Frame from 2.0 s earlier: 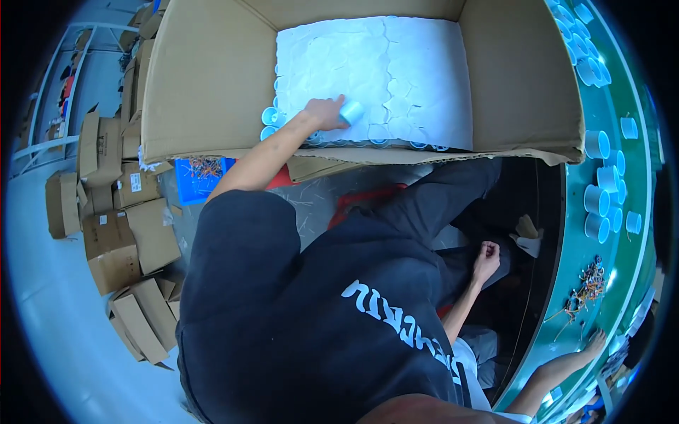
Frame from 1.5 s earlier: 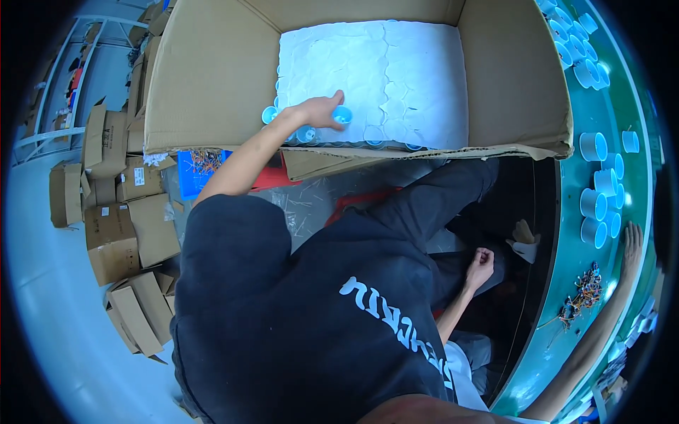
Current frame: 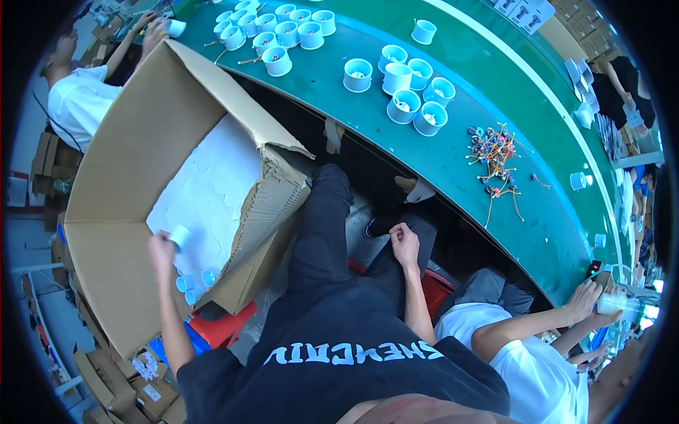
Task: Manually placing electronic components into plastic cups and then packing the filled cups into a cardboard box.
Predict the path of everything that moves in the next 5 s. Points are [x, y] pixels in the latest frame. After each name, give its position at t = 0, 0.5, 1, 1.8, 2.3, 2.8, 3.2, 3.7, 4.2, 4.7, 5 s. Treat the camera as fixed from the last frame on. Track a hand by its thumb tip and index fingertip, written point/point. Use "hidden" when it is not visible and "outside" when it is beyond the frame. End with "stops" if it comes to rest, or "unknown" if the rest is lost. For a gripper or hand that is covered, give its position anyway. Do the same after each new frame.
light blue plastic cup: [179, 236] [338, 103] [363, 91] [351, 89] stops
light blue plastic cup: [403, 106] [403, 106] [403, 106] [403, 106] [403, 106] [403, 106] [422, 104] [412, 205] [383, 187] [393, 197] [393, 204]
small motor component with orange wire: hidden hidden hidden hidden hidden hidden hidden hidden [533, 191] [476, 276] [463, 264]
left hand: [170, 237]/[171, 233] [337, 78]/[340, 80] [382, 87]/[378, 75] [393, 101]/[414, 89] [443, 141]/[406, 105] [456, 140]/[441, 103] [472, 148]/[474, 118] [456, 245]/[453, 208] [418, 221]/[422, 185] [392, 207]/[421, 185] [393, 215]/[419, 192]
right hand: [394, 231]/[395, 231] [405, 240]/[406, 240] [425, 242]/[425, 243] [416, 251]/[444, 251] [419, 276]/[453, 271] [435, 244]/[460, 242] [443, 241]/[466, 240] [519, 212]/[527, 210] [539, 187]/[539, 183] [473, 284]/[487, 272] [454, 277]/[470, 268]

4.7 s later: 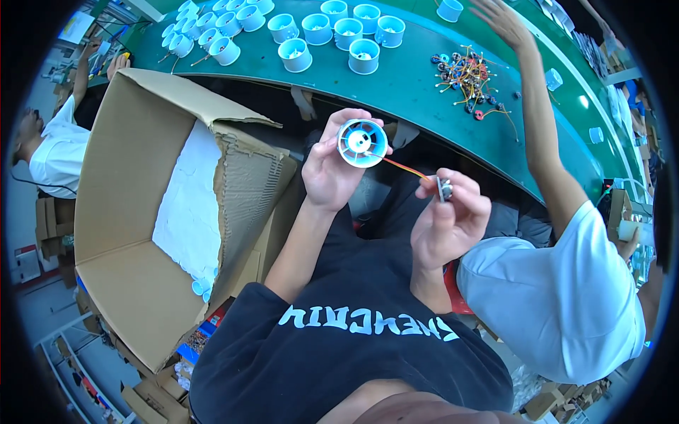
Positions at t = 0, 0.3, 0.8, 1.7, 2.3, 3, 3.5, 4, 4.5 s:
light blue plastic cup: [362, 143] [363, 149] [364, 146] [342, 141] [344, 136] [338, 147] [339, 150] [328, 136] [381, 148]
small motor component with orange wire: [441, 189] [425, 181] [396, 170] [386, 139] [395, 134] [392, 147] [387, 144] [381, 140] hidden
left hand: [328, 139]/[359, 110] [329, 146]/[356, 117] [327, 134]/[353, 105] [350, 124]/[386, 103] [353, 116]/[370, 95] [340, 111]/[378, 116] [356, 120]/[391, 128] [332, 105]/[368, 109] [380, 117]/[395, 104]
right hand: [440, 200]/[455, 182] [419, 197]/[435, 182] [393, 181]/[407, 172] [376, 149]/[396, 132] [388, 147]/[404, 133] [383, 155]/[397, 148] [395, 164]/[406, 157] [381, 159]/[397, 140] [387, 172]/[416, 126]

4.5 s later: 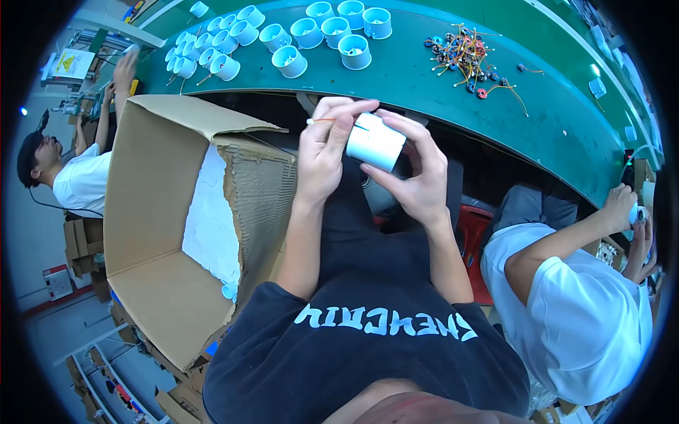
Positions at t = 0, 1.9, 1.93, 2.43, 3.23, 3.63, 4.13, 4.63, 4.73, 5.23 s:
light blue plastic cup: [375, 142] [251, 57] stops
light blue plastic cup: [354, 51] [344, 129] [344, 134] [348, 144] [349, 133] [348, 138] [350, 139] [354, 138] [352, 138] [349, 141]
small motor component with orange wire: hidden [485, 90] [479, 86] [491, 64] [374, 155] [367, 154] [354, 139] [368, 135] [368, 136] [371, 140]
left hand: [344, 115]/[363, 98] [325, 127]/[356, 124] [324, 132]/[355, 129] [311, 143]/[334, 125] [296, 131]/[332, 99] [293, 140]/[341, 109] [326, 127]/[352, 108] [340, 123]/[362, 107] [337, 122]/[358, 104] [331, 121]/[360, 105]
right hand: [365, 166]/[383, 116] [472, 93]/[485, 91] [472, 90]/[484, 88] [492, 62]/[497, 60] [381, 166]/[381, 152] [370, 164]/[372, 151] [368, 157]/[373, 141] [370, 147]/[376, 129] [369, 149]/[375, 131] [370, 150]/[376, 135]

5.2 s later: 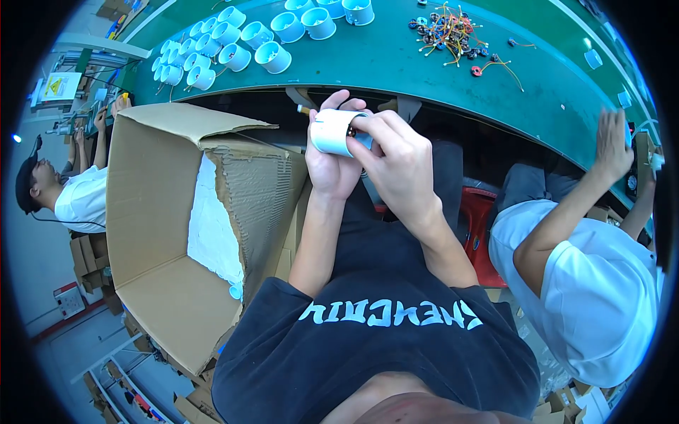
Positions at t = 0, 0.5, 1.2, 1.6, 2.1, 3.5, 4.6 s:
light blue plastic cup: [273, 57] [273, 57] [273, 57] [273, 57] [273, 57] [381, 125] [341, 129]
light blue plastic cup: [338, 132] [341, 133] [329, 138] [336, 143] [284, 135] hidden hidden
red motor component with orange wire: [476, 71] [476, 71] [476, 71] [476, 71] [476, 71] [476, 71] [467, 93]
left hand: [310, 114]/[339, 95] [318, 113]/[341, 100] [303, 112]/[338, 115] [289, 122]/[322, 96] [280, 135]/[271, 118] [352, 128]/[368, 111] [291, 143]/[323, 118]
right hand: [351, 141]/[356, 124] [350, 146]/[356, 130] [343, 152]/[349, 137] [324, 170]/[340, 113] [287, 146]/[279, 93] [389, 148]/[395, 131] [451, 106]/[448, 91]

